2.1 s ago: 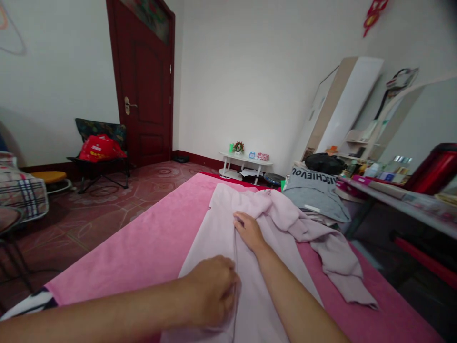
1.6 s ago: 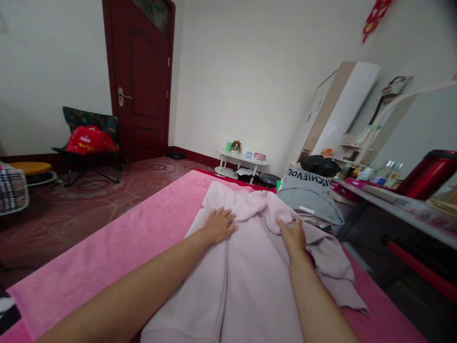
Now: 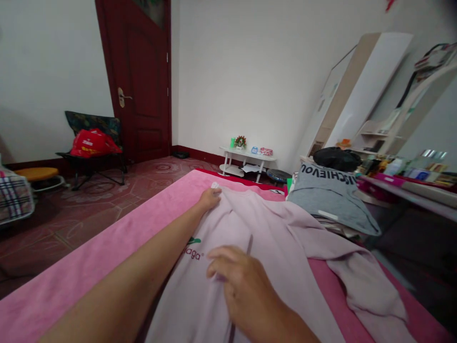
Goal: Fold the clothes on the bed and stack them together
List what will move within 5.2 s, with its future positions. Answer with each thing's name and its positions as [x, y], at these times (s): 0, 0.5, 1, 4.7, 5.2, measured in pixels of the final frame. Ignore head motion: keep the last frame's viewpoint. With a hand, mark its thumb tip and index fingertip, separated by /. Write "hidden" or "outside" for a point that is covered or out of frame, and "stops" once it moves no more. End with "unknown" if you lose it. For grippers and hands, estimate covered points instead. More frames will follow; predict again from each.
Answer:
light pink sweatshirt: [253, 252] [243, 250] [239, 253] [223, 256] [220, 246]
left hand: [220, 199]/[222, 190] [219, 196]/[221, 189] [220, 195]/[223, 194] [196, 191]/[205, 191] [180, 199]/[187, 192]
right hand: [222, 285]/[202, 283] [249, 255]/[232, 251] [248, 257]/[244, 265] [248, 294]/[238, 276] [227, 206]/[234, 200]

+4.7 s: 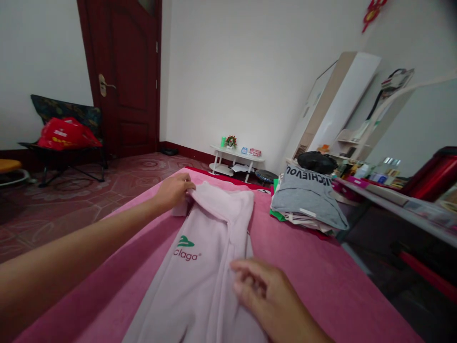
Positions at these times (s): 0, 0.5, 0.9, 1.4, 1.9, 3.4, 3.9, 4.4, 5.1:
left hand: [187, 190]/[196, 190] [171, 198]/[178, 191] unknown
right hand: [237, 284]/[228, 269] [217, 205]/[224, 199] [220, 206]/[224, 201] [241, 201]/[234, 201] [250, 211]/[249, 204] [243, 210]/[240, 202] [221, 201]/[228, 194] [217, 198]/[220, 191] [216, 201]/[217, 196]

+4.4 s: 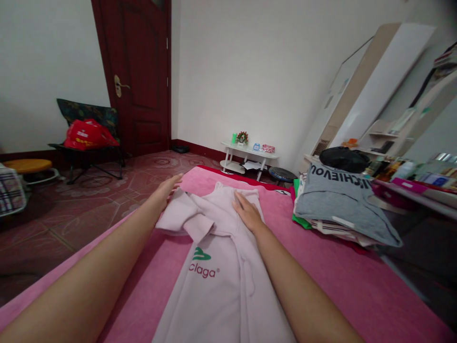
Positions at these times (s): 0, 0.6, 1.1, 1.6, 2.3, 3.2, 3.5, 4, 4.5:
light pink sweatshirt: [223, 252] [224, 253] [230, 257] [230, 256] [230, 255] [230, 287] [230, 287] [231, 332] [230, 332]
left hand: [186, 175]/[185, 183] [176, 205]/[172, 203] [231, 195]/[239, 183] [230, 213]/[235, 206] [234, 223]/[235, 209] [245, 236]/[243, 217] [240, 260]/[241, 229] unknown

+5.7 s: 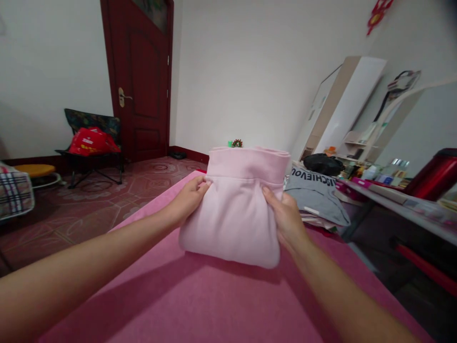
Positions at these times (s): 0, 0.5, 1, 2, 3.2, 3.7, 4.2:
light pink sweatshirt: [236, 210] [227, 229] [225, 225] [238, 192] [230, 200] [232, 201] [237, 215]
left hand: [212, 180]/[216, 180] [205, 199]/[204, 200] [231, 205]/[233, 198] [218, 195]/[222, 189] [213, 198]/[211, 203] [218, 205]/[216, 192] [217, 204]/[205, 210]
right hand: [264, 187]/[259, 185] [245, 208]/[249, 206] [229, 204]/[230, 199] [257, 206]/[252, 200] [238, 211]/[240, 217] [252, 203]/[260, 202] unknown

